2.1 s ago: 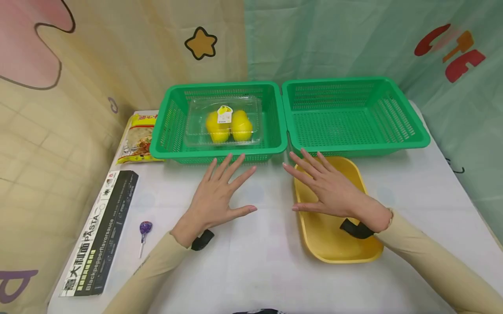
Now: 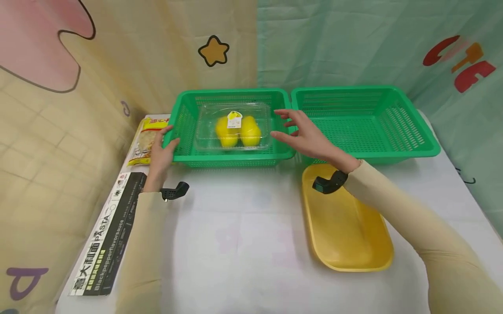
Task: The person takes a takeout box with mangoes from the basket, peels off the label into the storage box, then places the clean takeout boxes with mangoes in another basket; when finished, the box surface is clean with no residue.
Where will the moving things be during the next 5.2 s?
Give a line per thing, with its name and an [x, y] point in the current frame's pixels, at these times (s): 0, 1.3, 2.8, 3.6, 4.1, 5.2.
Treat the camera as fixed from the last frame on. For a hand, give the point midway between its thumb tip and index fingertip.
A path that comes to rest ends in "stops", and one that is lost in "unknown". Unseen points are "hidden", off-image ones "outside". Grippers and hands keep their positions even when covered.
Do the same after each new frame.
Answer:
clear plastic takeout box with two mangoes: [233, 127] [232, 128] [239, 121] [245, 194] [243, 210] [242, 212]
white and yellow sticker label: [234, 120] [235, 121] [244, 110] [249, 183] [243, 200] [241, 205]
right hand: [272, 123] [251, 121] [275, 116] [284, 189] [274, 203] [270, 211]

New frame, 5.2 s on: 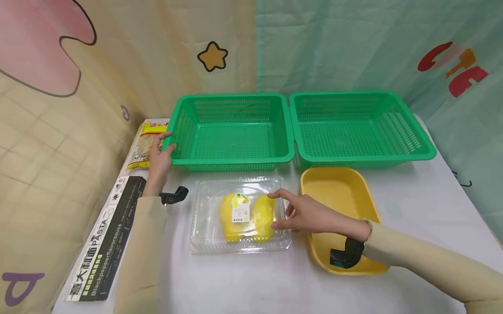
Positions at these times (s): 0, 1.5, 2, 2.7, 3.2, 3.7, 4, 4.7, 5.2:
left hand: [168, 137] [225, 213] stops
right hand: [269, 214] [271, 209] [268, 202] [241, 200] [238, 202] [237, 204] [237, 205] [239, 200] [245, 210]

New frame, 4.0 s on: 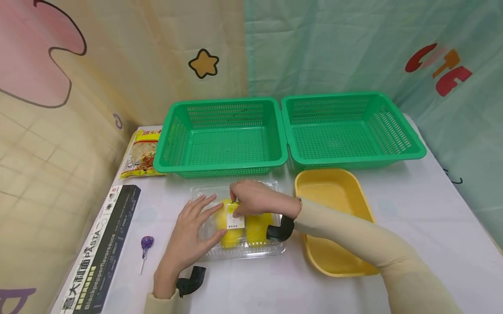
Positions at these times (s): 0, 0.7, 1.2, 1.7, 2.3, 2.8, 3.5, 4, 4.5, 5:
white and yellow sticker label: [235, 215] [235, 217] [235, 221] [270, 203] [326, 212] [327, 218] stops
right hand: [233, 211] [234, 206] [240, 216] [280, 201] [327, 204] [327, 210] [324, 209] [326, 207] [324, 203] [374, 153]

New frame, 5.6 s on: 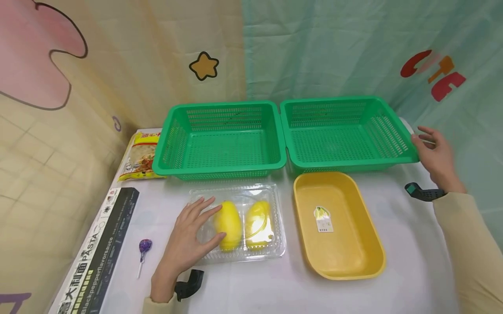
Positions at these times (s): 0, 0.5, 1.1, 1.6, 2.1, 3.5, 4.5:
clear plastic takeout box with two mangoes: [237, 223] [238, 223] [238, 223] [237, 224] [237, 223] [238, 208] [329, 110]
left hand: [220, 222] [221, 222] [220, 222] [208, 214] [208, 217] [196, 200] [289, 100]
right hand: [417, 129] [408, 136] stops

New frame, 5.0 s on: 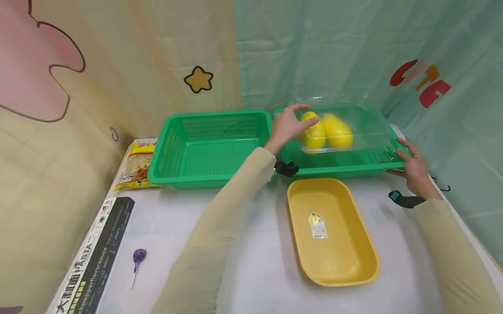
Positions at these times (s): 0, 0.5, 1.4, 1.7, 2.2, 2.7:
clear plastic takeout box with two mangoes: [341, 126] [335, 137] [333, 142] stops
left hand: [313, 113] [316, 125] [308, 132] [310, 128] [320, 141] [287, 184]

